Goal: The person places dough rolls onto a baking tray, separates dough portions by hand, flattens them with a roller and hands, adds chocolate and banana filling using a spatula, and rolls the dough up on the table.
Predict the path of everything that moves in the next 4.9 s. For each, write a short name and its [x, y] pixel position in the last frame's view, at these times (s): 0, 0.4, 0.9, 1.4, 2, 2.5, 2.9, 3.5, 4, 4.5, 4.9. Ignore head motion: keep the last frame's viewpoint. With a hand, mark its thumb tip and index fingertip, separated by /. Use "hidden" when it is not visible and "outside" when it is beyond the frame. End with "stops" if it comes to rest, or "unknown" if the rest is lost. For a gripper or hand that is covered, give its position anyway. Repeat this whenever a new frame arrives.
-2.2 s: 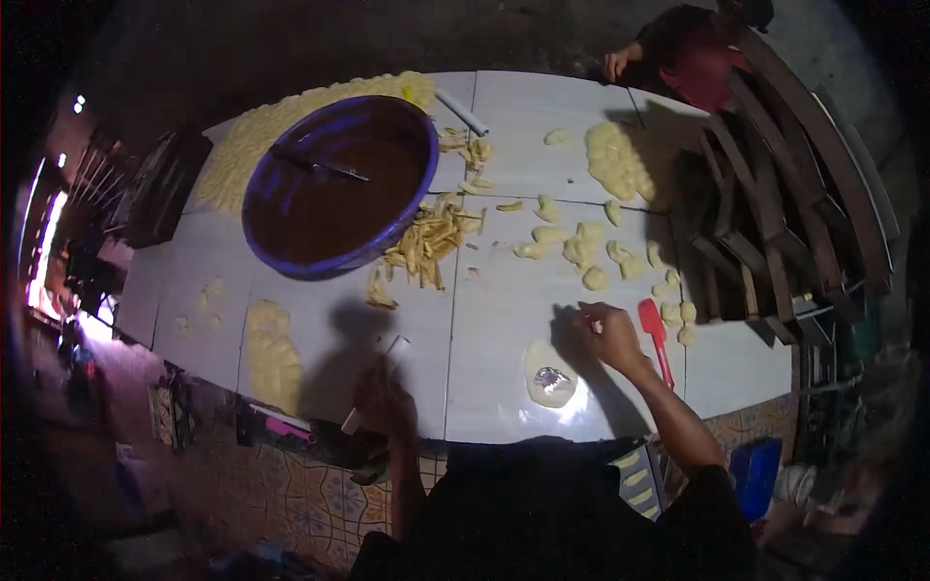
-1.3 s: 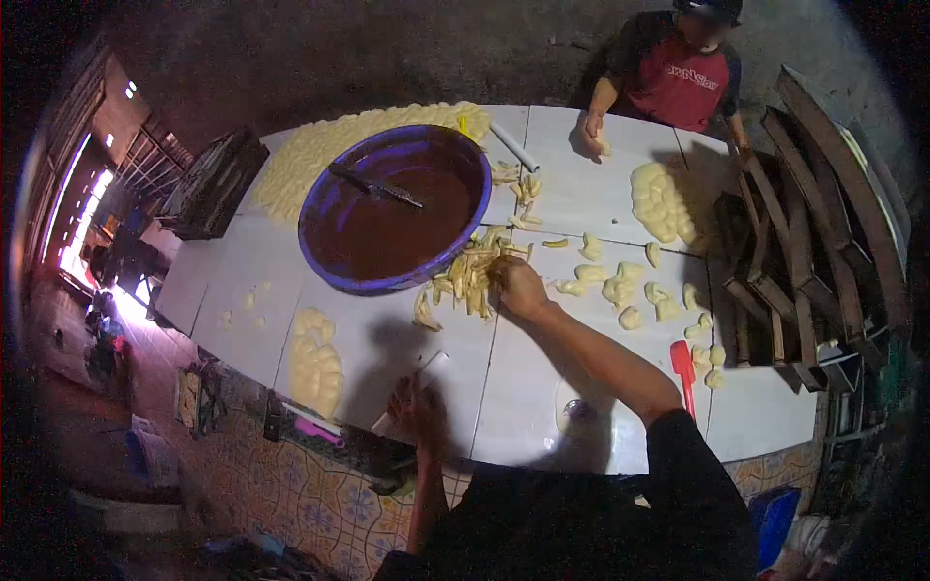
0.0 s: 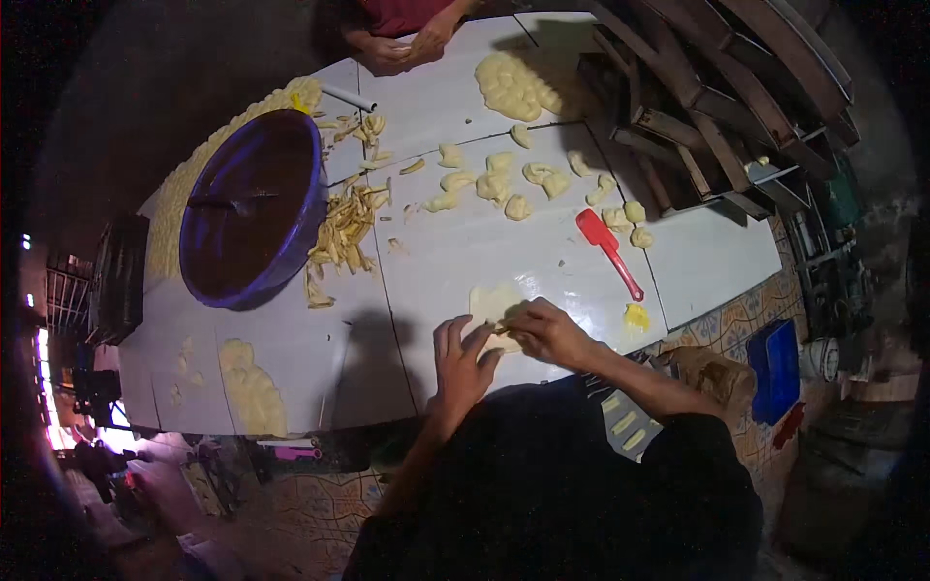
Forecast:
white rolling pin: [336, 378] [336, 378] [336, 378] [336, 378] [336, 378] [336, 378] [336, 378] [336, 378] [336, 378] [486, 303] [498, 321]
pale dough piece: [498, 320] [499, 311] [495, 308] [483, 279] [501, 372] stops
left hand: [495, 342]/[490, 329] [483, 322]/[485, 314] [483, 327]/[483, 304] [458, 254]/[425, 230] [462, 384]/[465, 354] [405, 340]/[406, 331] [473, 307]/[473, 293] [488, 329]/[469, 291] [448, 336]/[416, 304] [467, 318]/[471, 297] [482, 332]/[481, 307]
right hand: [523, 337]/[509, 325] [522, 309]/[511, 303] [514, 322]/[511, 302] [499, 240]/[506, 214] [524, 335]/[509, 309] [488, 285]/[484, 274] [480, 312]/[458, 283] [508, 329]/[497, 295] [514, 327]/[507, 298] [513, 316]/[509, 290] [520, 327]/[513, 306]

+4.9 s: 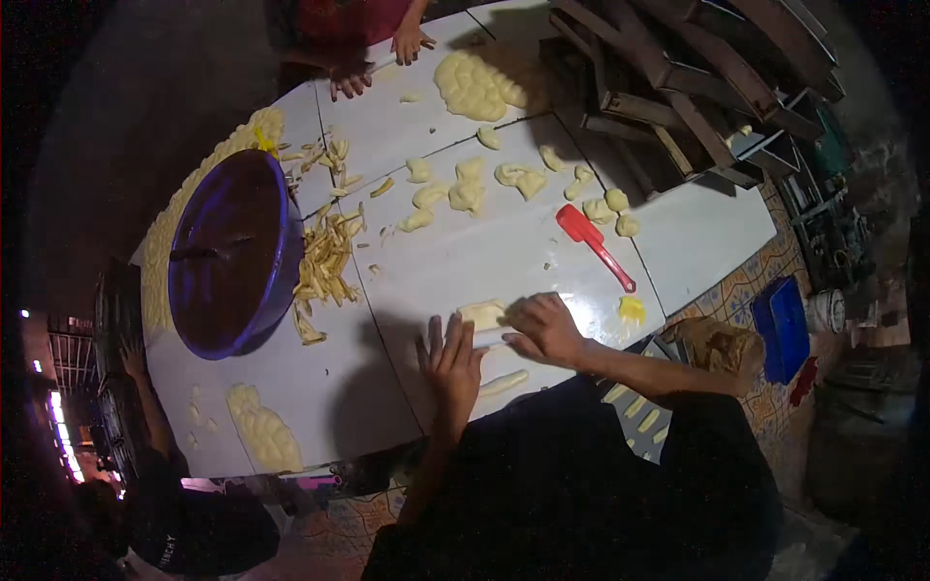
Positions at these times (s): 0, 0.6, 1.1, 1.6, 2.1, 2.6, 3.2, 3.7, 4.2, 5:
white rolling pin: [487, 337] [447, 279] [357, 434] [347, 425] [344, 431] [340, 435] [353, 437] [346, 432] [333, 403] [331, 398]
red spatula: [596, 244] [593, 243] [569, 223] [274, 235] [259, 254] [272, 261] [510, 274] [541, 327] [601, 238] [601, 238]
left hand: [475, 345]/[469, 322] [470, 272]/[471, 236] [375, 409]/[355, 398] [374, 413]/[357, 403] [371, 416]/[356, 411] [365, 420]/[352, 413] [370, 416]/[357, 414] [361, 416]/[342, 410] [349, 393]/[326, 380] [393, 400]/[382, 391]
right hand: [512, 336]/[502, 316] [579, 231]/[586, 217] [560, 215]/[545, 180] [285, 263]/[283, 263] [265, 274]/[272, 278] [285, 286]/[283, 285] [494, 305]/[472, 303] [540, 345]/[524, 319] [390, 285]/[393, 274] [382, 290]/[380, 281]

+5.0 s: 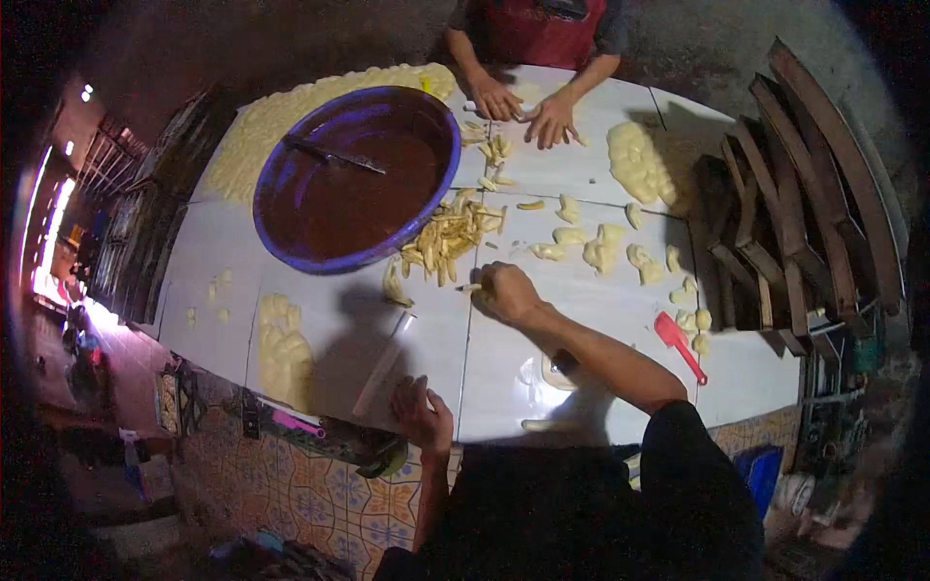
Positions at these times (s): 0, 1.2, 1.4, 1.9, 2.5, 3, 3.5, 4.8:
pale dough piece: [561, 363] [567, 352] [567, 347] [575, 346] [565, 321] [558, 415] [547, 414] [548, 416]
pale dough piece: [702, 343] [702, 343] [702, 343] [702, 343] [702, 343] [702, 343] [702, 343] [543, 356]
banana slice: [469, 288] [555, 366] hidden hidden hidden hidden hidden hidden
left hand: [428, 391]/[423, 377] [544, 373]/[546, 365] [543, 356]/[547, 346] [544, 369]/[541, 344] [548, 329]/[550, 286] [528, 411]/[538, 387] [527, 405]/[543, 392] [523, 359]/[518, 336]
right hand: [483, 291]/[484, 282] [574, 379]/[573, 373] [578, 361]/[571, 351] [574, 369]/[584, 345] [579, 326]/[577, 308] [576, 427]/[562, 401] [561, 420]/[547, 401] [561, 358]/[557, 336]

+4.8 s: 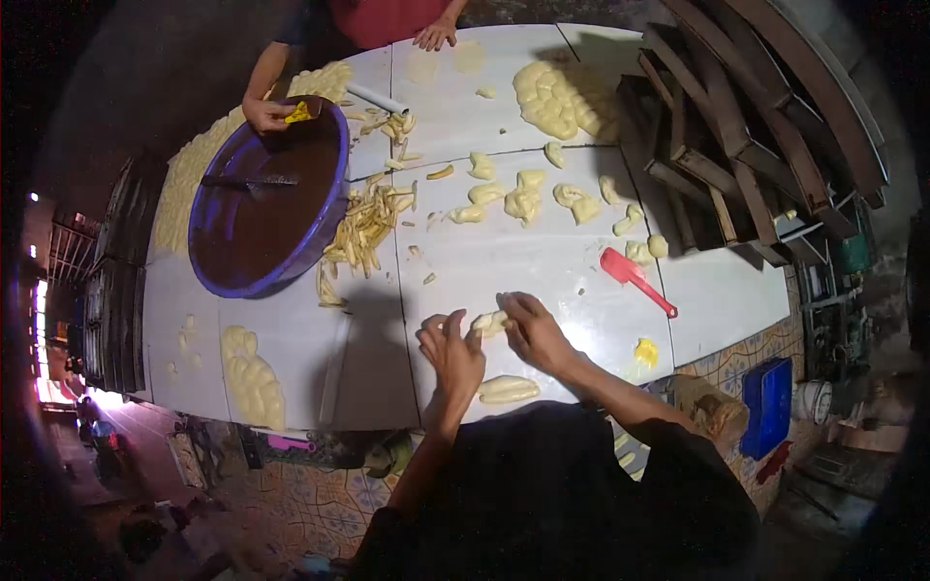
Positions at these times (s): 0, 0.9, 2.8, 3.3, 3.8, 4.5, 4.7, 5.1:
white rolling pin: [333, 381] [398, 356] [381, 386] [342, 398] [359, 399] [367, 391] [354, 389] [348, 388]
red spatula: [636, 280] [636, 280] [446, 188] [312, 211] [530, 310] [635, 296] [637, 285] [637, 285]
left hand: [473, 329]/[462, 308] [406, 373]/[398, 359] [399, 383]/[388, 362] [381, 383]/[366, 371] [376, 390]/[365, 371] [388, 366]/[366, 345] [383, 361]/[364, 338] [377, 364]/[357, 340]
right hand: [509, 321]/[501, 299] [519, 346]/[512, 309] [485, 215]/[468, 205] [314, 227]/[315, 225] [518, 326]/[493, 312] [624, 275]/[627, 254] [481, 279]/[477, 265] [394, 268]/[385, 255]

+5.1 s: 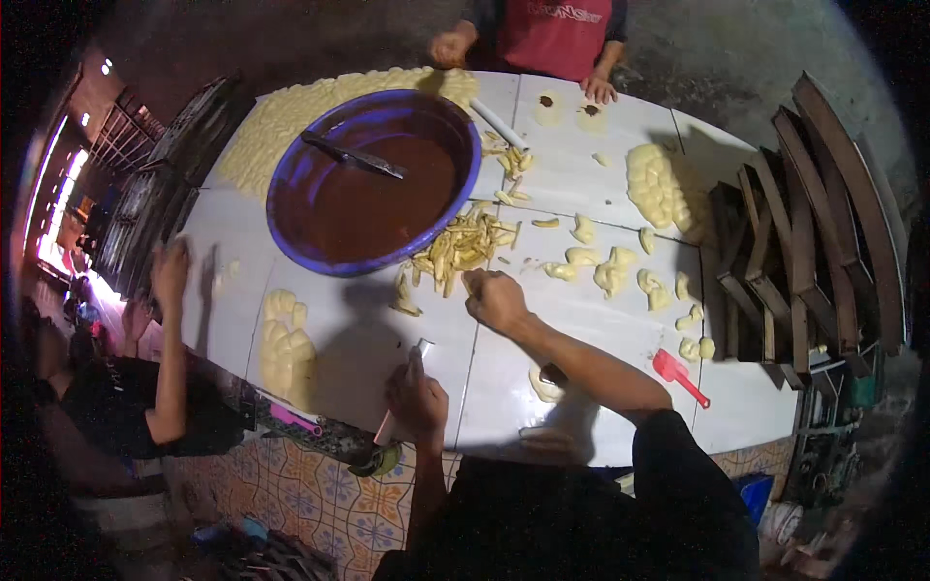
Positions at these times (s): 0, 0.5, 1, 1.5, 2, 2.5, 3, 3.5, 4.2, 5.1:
white rolling pin: [403, 392] [402, 381] [420, 385] [430, 382] stops
pale dough piece: [551, 375] [551, 375] [551, 375] [561, 359] [561, 357] [558, 324] [557, 339] [549, 422] stops
pale dough piece: [706, 347] [706, 347] [706, 347] [706, 347] [706, 347] [706, 347] [706, 347] [706, 347] [718, 358] [561, 368]
banana slice: [469, 282] [484, 312] [533, 362] [548, 367] hidden hidden hidden hidden hidden hidden
left hand: [424, 375]/[414, 346] [409, 365]/[407, 342] [432, 356]/[429, 336] [538, 373]/[536, 368] [539, 362]/[549, 346] [550, 309]/[533, 276] [536, 340]/[546, 310] [521, 418]/[530, 397] [322, 283]/[327, 269] [527, 370]/[536, 347]
right hand: [475, 293]/[471, 278] [491, 317]/[488, 310] [541, 365]/[531, 347] [566, 379]/[562, 377] [559, 376]/[559, 356] [561, 319]/[580, 291] [569, 351]/[568, 330] [582, 400]/[578, 374] [707, 351]/[717, 342] [568, 378]/[568, 355]

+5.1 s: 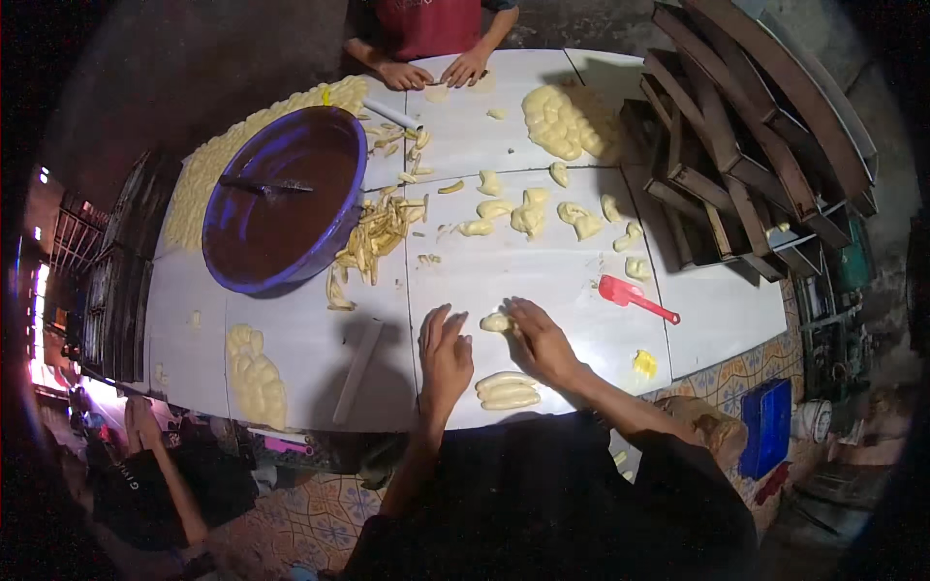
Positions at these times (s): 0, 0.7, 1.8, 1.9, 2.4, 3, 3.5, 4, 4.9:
white rolling pin: [357, 370] [359, 376] [475, 272] [483, 272] [384, 341] [354, 393] [353, 388] [362, 379] [362, 388]
red spatula: [636, 298] [636, 298] [636, 298] [636, 298] [610, 294] [342, 178] [322, 206] [532, 288] [628, 292]
left hand: [468, 334]/[468, 310] [366, 374]/[341, 363] [444, 236]/[417, 213] [449, 248]/[422, 221] [406, 348]/[398, 316] [393, 393]/[373, 367] [400, 392]/[382, 377] [387, 384]/[372, 359] [389, 381]/[371, 358]
right hand: [511, 330]/[504, 308] [522, 336]/[515, 307] [511, 249]/[511, 234] [554, 249]/[558, 238] [618, 295]/[615, 288] [353, 187]/[333, 183] [324, 219]/[322, 220] [535, 303]/[511, 296] [513, 270]/[507, 264]

